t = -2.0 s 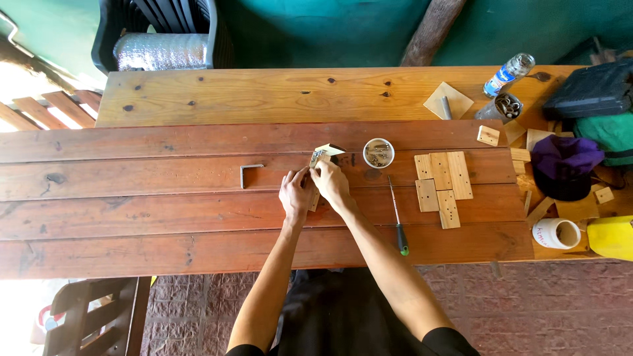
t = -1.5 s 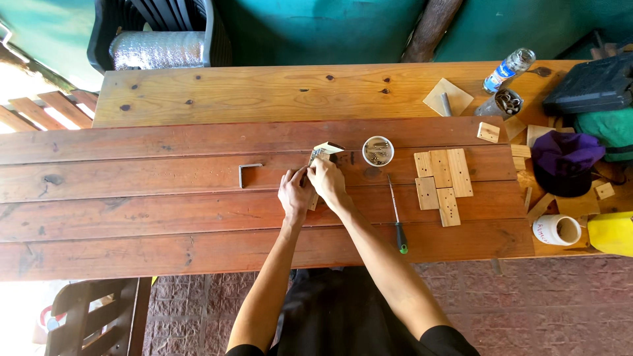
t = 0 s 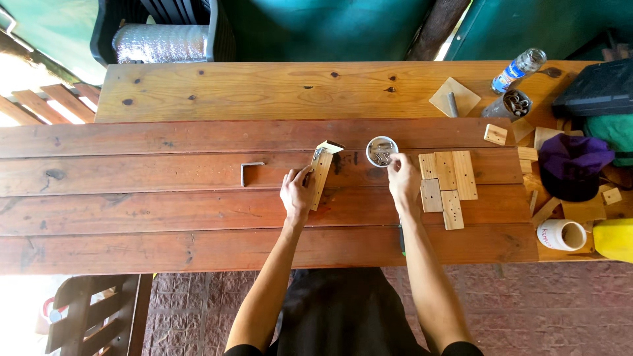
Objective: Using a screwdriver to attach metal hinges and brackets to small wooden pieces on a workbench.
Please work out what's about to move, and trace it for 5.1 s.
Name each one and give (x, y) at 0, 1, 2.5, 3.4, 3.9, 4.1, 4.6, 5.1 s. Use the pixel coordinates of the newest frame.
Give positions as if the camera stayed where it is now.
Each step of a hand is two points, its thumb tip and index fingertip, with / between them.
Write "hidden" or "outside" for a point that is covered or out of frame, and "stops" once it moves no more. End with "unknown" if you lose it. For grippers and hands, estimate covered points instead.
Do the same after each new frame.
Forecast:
screwdriver with black and green handle: (401, 229) (401, 229) (347, 187) (347, 172) (333, 165) (327, 162) (311, 155) (318, 144)
right hand: (394, 163)/(391, 158) (335, 158)/(348, 138) (357, 201)/(357, 193) (361, 180)/(360, 175) (327, 143)/(328, 140) (316, 137)/(317, 144) (294, 111)/(294, 114) (328, 118)/(318, 121)

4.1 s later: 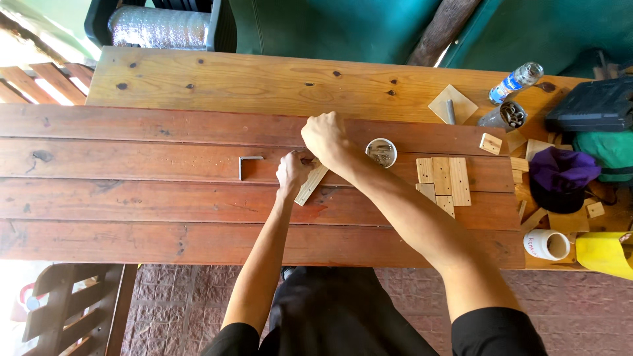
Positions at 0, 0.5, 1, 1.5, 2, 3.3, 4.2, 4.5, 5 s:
screwdriver with black and green handle: (333, 162) (317, 153) (325, 143) (330, 144) (383, 171) (392, 210) (394, 214) stops
right hand: (318, 135)/(318, 142) (301, 108)/(301, 110) (335, 117)/(325, 119) (329, 124)/(332, 122) (380, 150)/(386, 153) (395, 228)/(402, 230) (321, 168)/(317, 165) (322, 163)/(316, 160) (327, 187)/(329, 184)

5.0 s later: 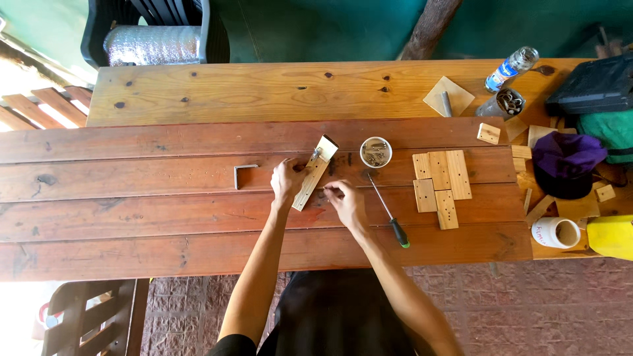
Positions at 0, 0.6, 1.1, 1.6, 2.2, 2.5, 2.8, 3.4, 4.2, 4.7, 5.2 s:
short wooden block with metal bracket: (326, 147) (325, 147) (325, 147) (327, 147) (326, 146) (326, 147) (326, 146) (322, 150) (325, 150) (323, 152) (343, 161)
left hand: (311, 170)/(307, 162) (311, 170)/(306, 162) (310, 171)/(306, 165) (312, 170)/(306, 166) (310, 170)/(306, 165) (310, 170)/(305, 163) (311, 170)/(306, 162) (311, 169)/(306, 162) (307, 209)/(292, 195) stops
right hand: (325, 189)/(326, 187) (329, 192)/(329, 189) (351, 184)/(352, 180) (386, 152)/(385, 150) (387, 154)/(386, 151) (347, 178)/(348, 172) (322, 159)/(334, 148) (318, 155)/(326, 156) (318, 152)/(323, 135) (318, 153)/(322, 144) (345, 157)/(361, 151)

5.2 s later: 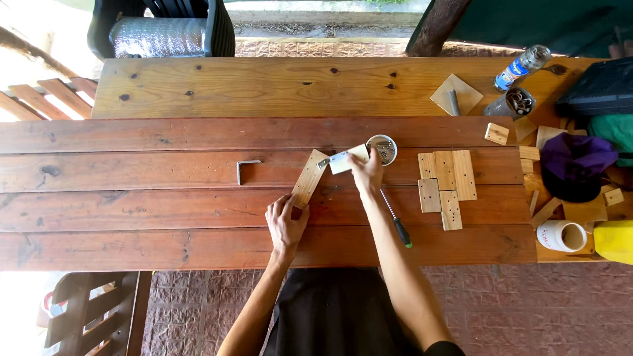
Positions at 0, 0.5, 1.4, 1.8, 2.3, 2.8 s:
long wooden strip with drilled holes: (310, 179) (302, 178) (307, 175) (325, 183) (372, 190) (453, 205)
short wooden block with metal bracket: (348, 159) (347, 176) stops
left hand: (305, 206)/(296, 196) (303, 205)/(292, 196) (302, 207)/(300, 200) (303, 213)/(315, 200) (318, 217)/(317, 198) (318, 220)/(318, 200)
right hand: (350, 155)/(366, 149) (351, 175)/(369, 161) (318, 197)/(322, 188) (318, 197)/(330, 181) (369, 210)/(383, 195) (446, 224)/(460, 215)

